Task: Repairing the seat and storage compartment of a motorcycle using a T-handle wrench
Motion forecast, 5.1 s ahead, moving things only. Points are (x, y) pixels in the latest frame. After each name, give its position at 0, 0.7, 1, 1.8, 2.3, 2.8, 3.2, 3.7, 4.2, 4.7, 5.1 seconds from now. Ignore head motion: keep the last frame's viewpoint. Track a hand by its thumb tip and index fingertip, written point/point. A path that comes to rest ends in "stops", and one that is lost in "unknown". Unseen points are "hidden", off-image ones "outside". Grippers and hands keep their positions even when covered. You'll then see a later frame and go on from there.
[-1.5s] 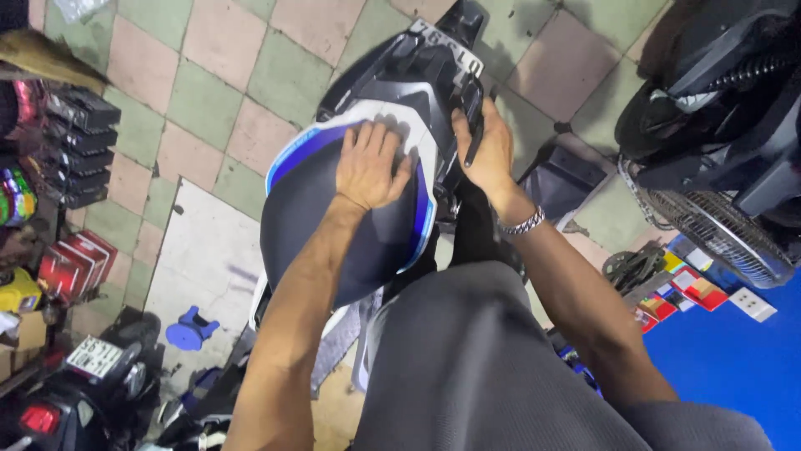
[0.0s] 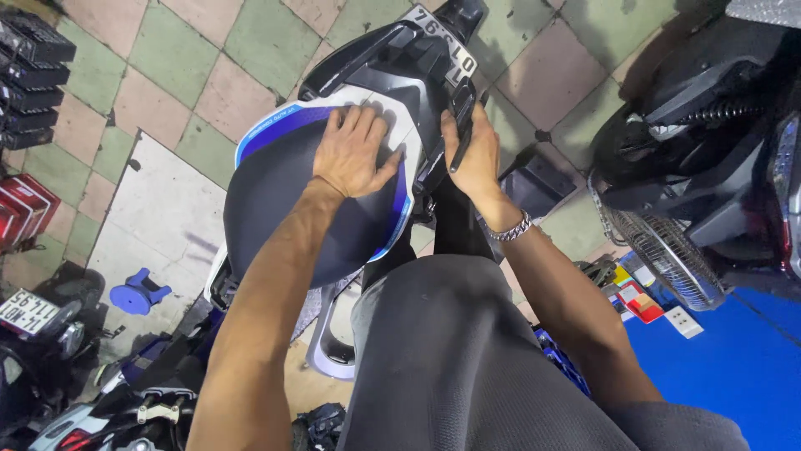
black motorcycle seat with white underside: (304, 205) (304, 205) (297, 211) (180, 331) (116, 436) (119, 444) (118, 438) (141, 411) stops
black T-handle wrench: (464, 135) (439, 228) (439, 227) (473, 196) (460, 212) (451, 234) (442, 240) (415, 256) (315, 308) (276, 332) (292, 313)
left hand: (403, 158)/(381, 137) (382, 144)/(369, 133) (380, 141)/(369, 128) (175, 358)/(165, 352) outside outside outside outside (205, 432)/(193, 446) (264, 289)/(274, 288) (287, 270)/(290, 265)
right hand: (444, 111)/(453, 117) (416, 224)/(421, 208) (413, 222)/(421, 209) (453, 190)/(462, 179) (442, 214)/(452, 212) (431, 235)/(450, 228) (426, 243)/(445, 238) (389, 255)/(418, 267) (283, 295)/(324, 327) (220, 346)/(224, 356) (234, 321)/(245, 341)

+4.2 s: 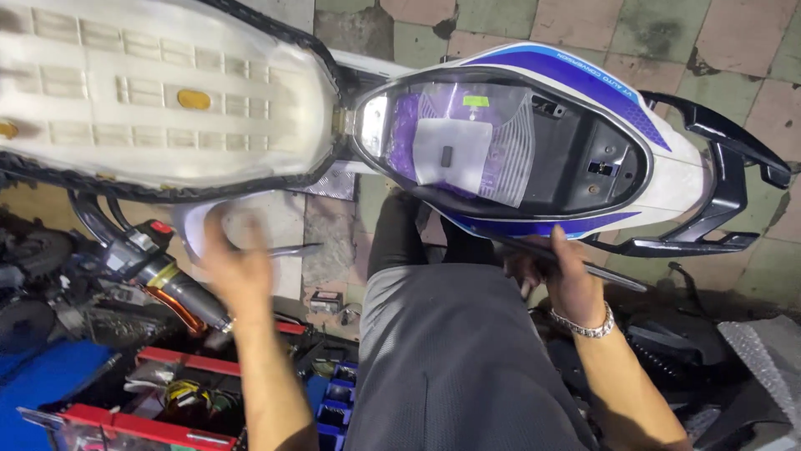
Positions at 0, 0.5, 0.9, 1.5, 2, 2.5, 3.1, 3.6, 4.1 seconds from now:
black T-handle wrench: (569, 261) (411, 210) (412, 205) (387, 166) (390, 161) (366, 119) (338, 130) (340, 145) hidden
left hand: (250, 214)/(222, 213) (390, 154)/(398, 164) (395, 157)/(399, 156) (389, 144)/(394, 154) (374, 148)/(379, 147) (357, 153)/(354, 129) (330, 196)/(307, 171) (320, 143)/(285, 113) (367, 132)/(362, 118)
right hand: (556, 220)/(518, 271) (399, 173)/(375, 180) (391, 159)/(371, 184) (348, 125)/(357, 125) (354, 166)/(347, 138) (339, 143)/(339, 139) (318, 143)/(312, 87) (348, 161)/(335, 126) (317, 146)/(317, 163)

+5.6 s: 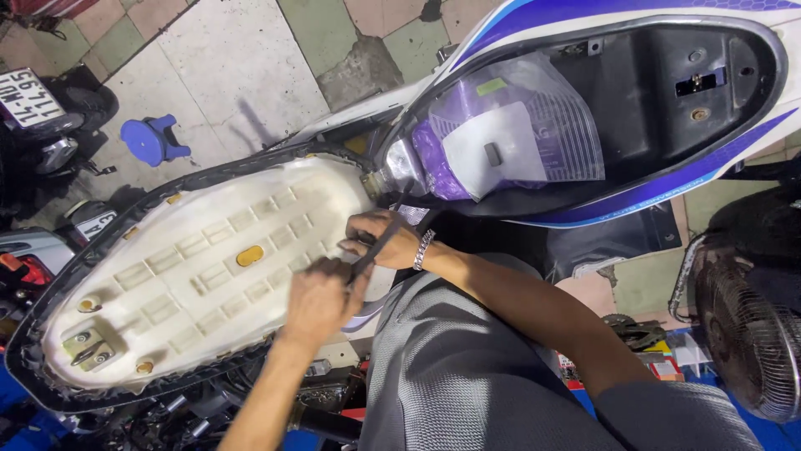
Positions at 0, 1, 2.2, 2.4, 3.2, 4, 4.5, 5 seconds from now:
black T-handle wrench: (373, 248) (356, 234) (360, 234) (358, 243) (358, 242) (355, 230) (329, 217) (339, 231)
left hand: (368, 279)/(354, 279) (353, 281)/(374, 245) (300, 253)/(302, 252) (365, 258)/(338, 239) (348, 253)/(368, 229) (334, 242)/(359, 247) (365, 248)/(356, 241) (387, 183)/(369, 184)
right hand: (347, 245)/(353, 239) (350, 233)/(358, 230) (359, 210)/(368, 215) (360, 221)/(366, 219) (365, 226)/(363, 218) (367, 258)/(352, 229) (332, 246)/(329, 218) (372, 274)/(339, 245)

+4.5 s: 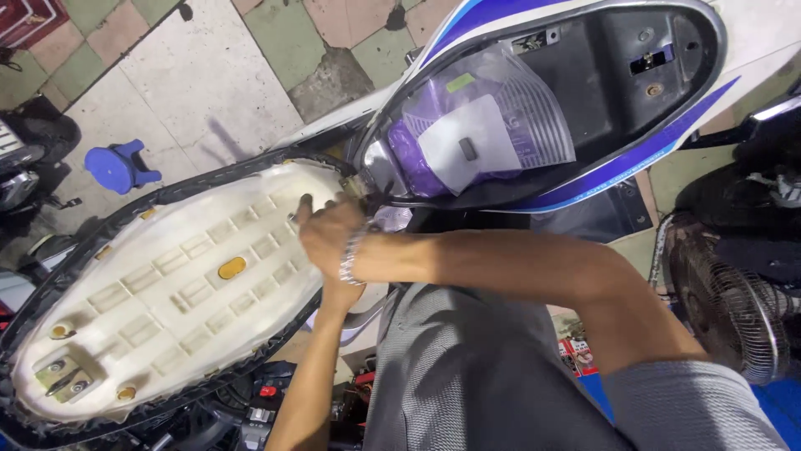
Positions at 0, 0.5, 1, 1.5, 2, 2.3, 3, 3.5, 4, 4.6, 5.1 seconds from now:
black T-handle wrench: (313, 220) (323, 232) (347, 215) (364, 203) (360, 280) (348, 267) (349, 236) (351, 219) (345, 232) (351, 230) (359, 234)
left hand: (351, 249)/(342, 244) (368, 181)/(350, 184) (387, 204)/(380, 209) (416, 201)/(404, 201) (381, 208)/(385, 213) (368, 209)/(368, 211) (382, 199)/(385, 208) (375, 223)/(370, 207) (383, 213)/(374, 209) (362, 254)/(321, 256) (377, 267)/(347, 264)
right hand: (318, 248)/(313, 221) (360, 270)/(325, 244) (323, 269)/(323, 259) (390, 221)/(379, 212) (402, 280)/(379, 258) (414, 272)/(402, 261) (361, 265)/(330, 232) (350, 173)/(346, 161) (348, 279)/(310, 234) (320, 217)/(349, 230) (368, 254)/(346, 239)

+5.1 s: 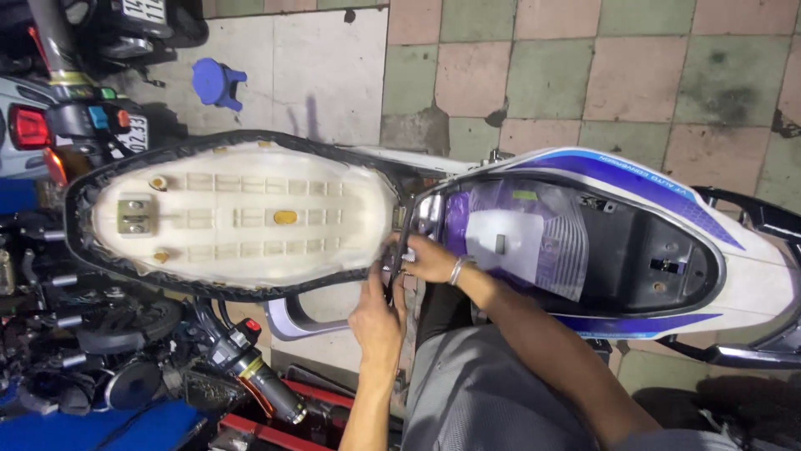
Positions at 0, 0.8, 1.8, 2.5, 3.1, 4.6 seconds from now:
black T-handle wrench: (399, 251) (379, 241) (391, 252) (404, 242) (385, 258) (387, 244)
left hand: (401, 281)/(380, 266) (398, 268)/(394, 254) (387, 274)/(401, 259) (384, 260)/(404, 249) (376, 254)/(386, 240) (381, 260)/(374, 268)
right hand: (393, 270)/(384, 249) (381, 266)/(381, 250) (382, 259)/(389, 259) (385, 254)/(382, 250) (388, 259)/(388, 253) (391, 259)/(381, 241)

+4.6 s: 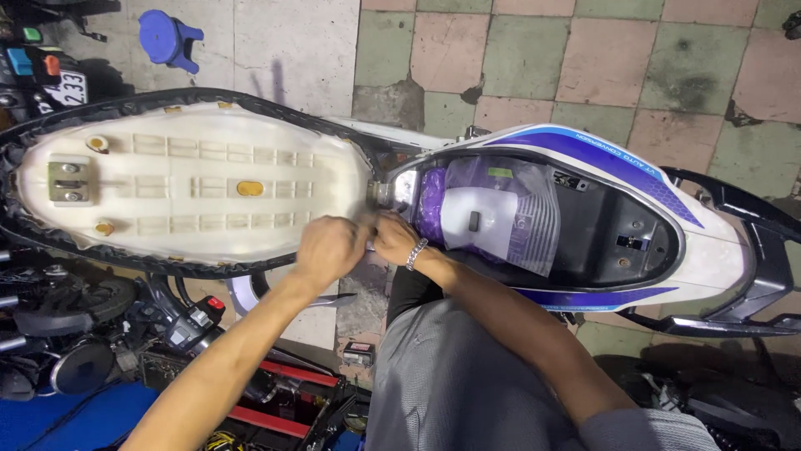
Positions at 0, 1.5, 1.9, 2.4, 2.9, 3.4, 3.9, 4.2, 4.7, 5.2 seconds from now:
left hand: (361, 237)/(352, 245) (355, 238)/(352, 240) (355, 239)/(359, 229) (355, 233)/(357, 225) (352, 232)/(368, 221) (332, 220)/(359, 202) (358, 232)/(376, 227) (362, 227)/(344, 240) (361, 219)/(352, 218) (356, 232)/(358, 209)
right hand: (369, 236)/(359, 217) (369, 236)/(366, 225) (370, 232)/(368, 227) (369, 231)/(366, 223) (370, 225)/(370, 221) (363, 227)/(365, 222) (366, 234)/(365, 227) (371, 238)/(372, 229) (365, 222)/(367, 206) (369, 219)/(367, 216)

